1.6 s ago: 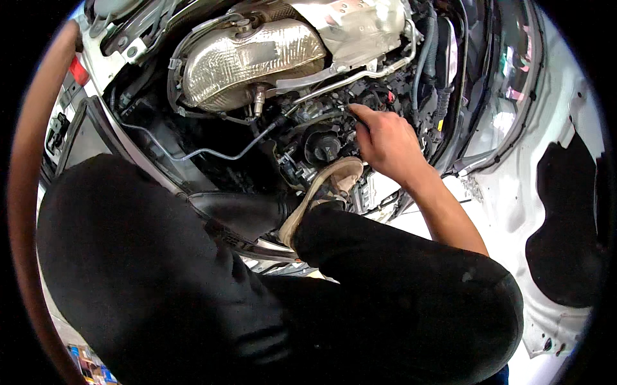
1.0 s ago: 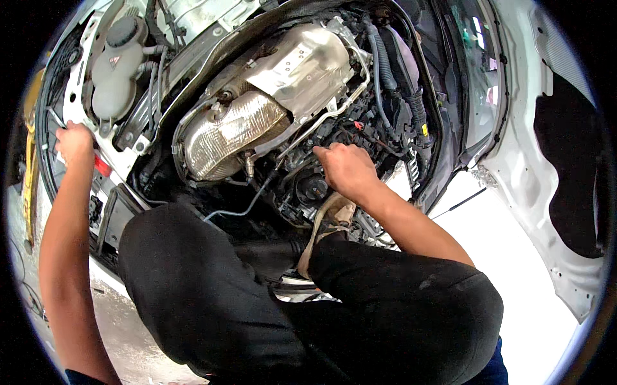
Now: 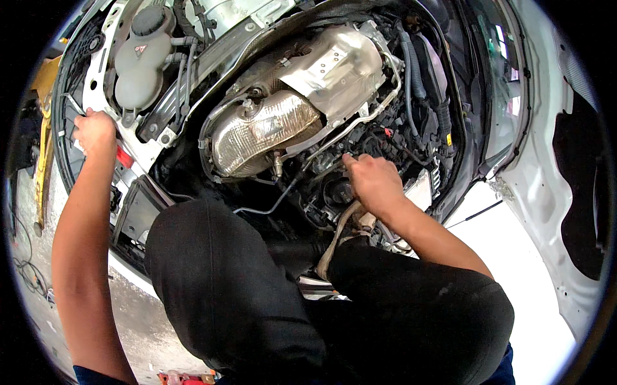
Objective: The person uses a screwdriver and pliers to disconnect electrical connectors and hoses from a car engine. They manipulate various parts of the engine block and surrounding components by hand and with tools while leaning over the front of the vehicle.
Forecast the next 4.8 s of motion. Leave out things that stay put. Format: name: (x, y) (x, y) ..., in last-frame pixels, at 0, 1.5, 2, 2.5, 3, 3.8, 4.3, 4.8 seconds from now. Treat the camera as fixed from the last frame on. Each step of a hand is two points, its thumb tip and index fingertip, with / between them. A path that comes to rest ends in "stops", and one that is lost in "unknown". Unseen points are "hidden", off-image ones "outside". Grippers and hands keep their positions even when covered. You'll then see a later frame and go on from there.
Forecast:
red-handled pry tool: (115, 148) (129, 147) (134, 145) (132, 144) (113, 137) (104, 203) stops
blue and black hook pick: (351, 158) hidden hidden (370, 155) (372, 148) (349, 153) stops
left hand: (89, 108)/(80, 119) (91, 106)/(82, 117) (92, 103)/(82, 116) (94, 102)/(84, 114) (89, 102)/(78, 115) (110, 200)/(105, 204) (111, 205)/(107, 212) (112, 205)/(109, 211)
right hand: (357, 174)/(353, 163) (360, 154)/(373, 161) (358, 151)/(371, 158) (371, 158)/(384, 164) (371, 154)/(383, 156) (369, 155)/(368, 155) (368, 156)/(361, 149) (356, 157)/(357, 148)

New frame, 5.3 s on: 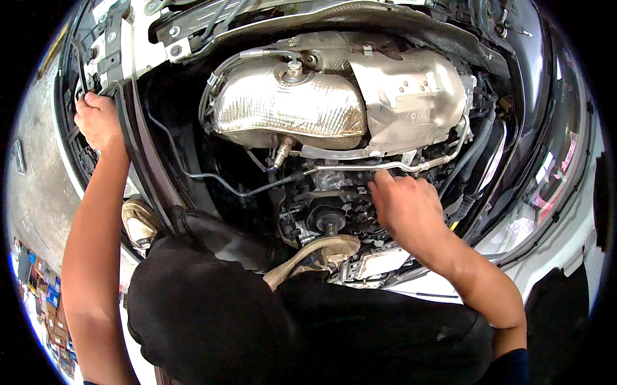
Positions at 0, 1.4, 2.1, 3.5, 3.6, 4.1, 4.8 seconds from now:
right hand: (385, 200)/(388, 191) (412, 209)/(401, 195) (392, 194)/(387, 183) (375, 191)/(378, 184) (374, 191)/(377, 183) (383, 196)/(378, 184) (391, 200)/(381, 189)

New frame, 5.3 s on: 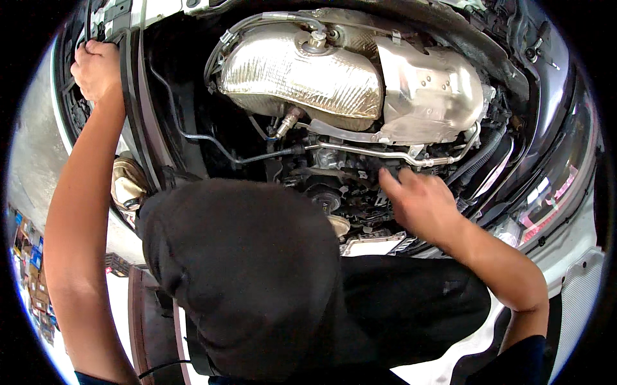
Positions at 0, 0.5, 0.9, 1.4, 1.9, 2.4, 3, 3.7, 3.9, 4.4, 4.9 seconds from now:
red-handled pry tool: (89, 38) (81, 46) (90, 35) (95, 35) (94, 34) (97, 33) (95, 34) (96, 34) (99, 31) (98, 32) (133, 24)
blue and black hook pick: (393, 175) (397, 189) (388, 167) (383, 164) (384, 171) (385, 173) (389, 179) (375, 184) (381, 180) (388, 181) (392, 211)
left hand: (91, 42)/(84, 45) (85, 54)/(81, 58) (94, 42)/(88, 49) (97, 40)/(92, 45) (97, 40)/(92, 44) (99, 39)/(94, 43) (100, 39)/(94, 44) (100, 39)/(94, 44) (101, 37)/(95, 41) (101, 37)/(96, 43) (78, 31)/(78, 35)
right hand: (401, 196)/(387, 177) (408, 207)/(410, 187) (393, 196)/(394, 194) (383, 191)/(385, 189) (385, 179)/(387, 184) (389, 193)/(390, 185) (385, 179)/(388, 170) (375, 213)/(374, 184) (382, 211)/(385, 183) (395, 193)/(396, 183) (394, 232)/(396, 222)

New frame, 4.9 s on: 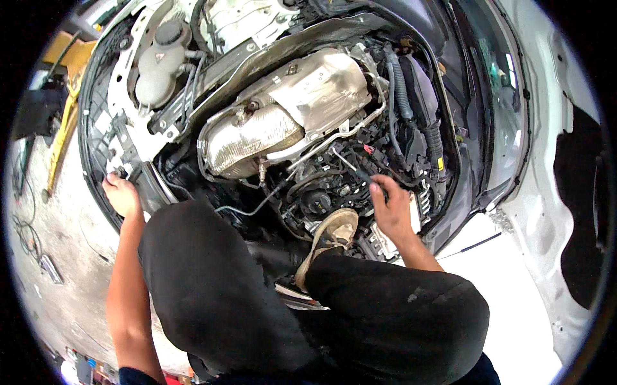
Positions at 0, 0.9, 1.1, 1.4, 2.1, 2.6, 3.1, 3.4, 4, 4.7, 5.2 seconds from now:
red-handled pry tool: (150, 156) (265, 114) (265, 115) (310, 163) (322, 181) (321, 181) (329, 186) (322, 186) (113, 143) (119, 149) (120, 151)
blue and black hook pick: (361, 174) (285, 145) (279, 152) (326, 214) hidden hidden (354, 212) (358, 194) (368, 165) (354, 178) (367, 176)
left hand: (110, 170)/(109, 174) (275, 76)/(281, 97) (281, 80)/(284, 100) (313, 145)/(311, 158) (328, 182)/(330, 184) (326, 180)/(329, 182) (336, 178)/(338, 180) (327, 178)/(333, 186) (118, 131)/(104, 147) (124, 131)/(111, 156) (123, 134)/(111, 162)
right hand: (373, 186)/(373, 180) (330, 158)/(344, 145) (328, 167)/(337, 154) (336, 192)/(338, 183) (340, 158)/(352, 153) (340, 156)/(351, 151) (350, 214)/(348, 208) (365, 201)/(368, 201) (375, 172)/(376, 161) (354, 178)/(361, 188) (371, 179)/(378, 185)

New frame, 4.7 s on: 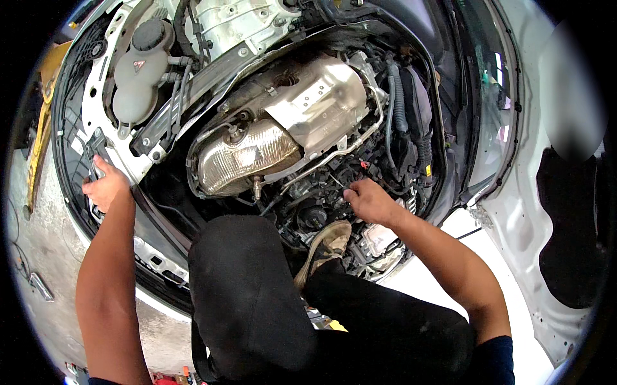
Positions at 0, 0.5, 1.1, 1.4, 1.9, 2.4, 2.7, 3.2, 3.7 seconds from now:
red-handled pry tool: (94, 173) (96, 175) (121, 245) (117, 239) (99, 170) (98, 176) (97, 176) (94, 177) (115, 234)
blue and black hook pick: (345, 191) (359, 189) (352, 192) (349, 195) (381, 169) outside outside stops
black-handled socket driver: hidden hidden hidden hidden outside outside outside (435, 100) hidden
right hand: (346, 193)/(352, 200) (364, 195)/(370, 199) (357, 197)/(364, 201) (356, 204)/(360, 207) (389, 179)/(396, 176) outside/(352, 1) outside (453, 116)/(452, 112) (354, 133)/(363, 134)

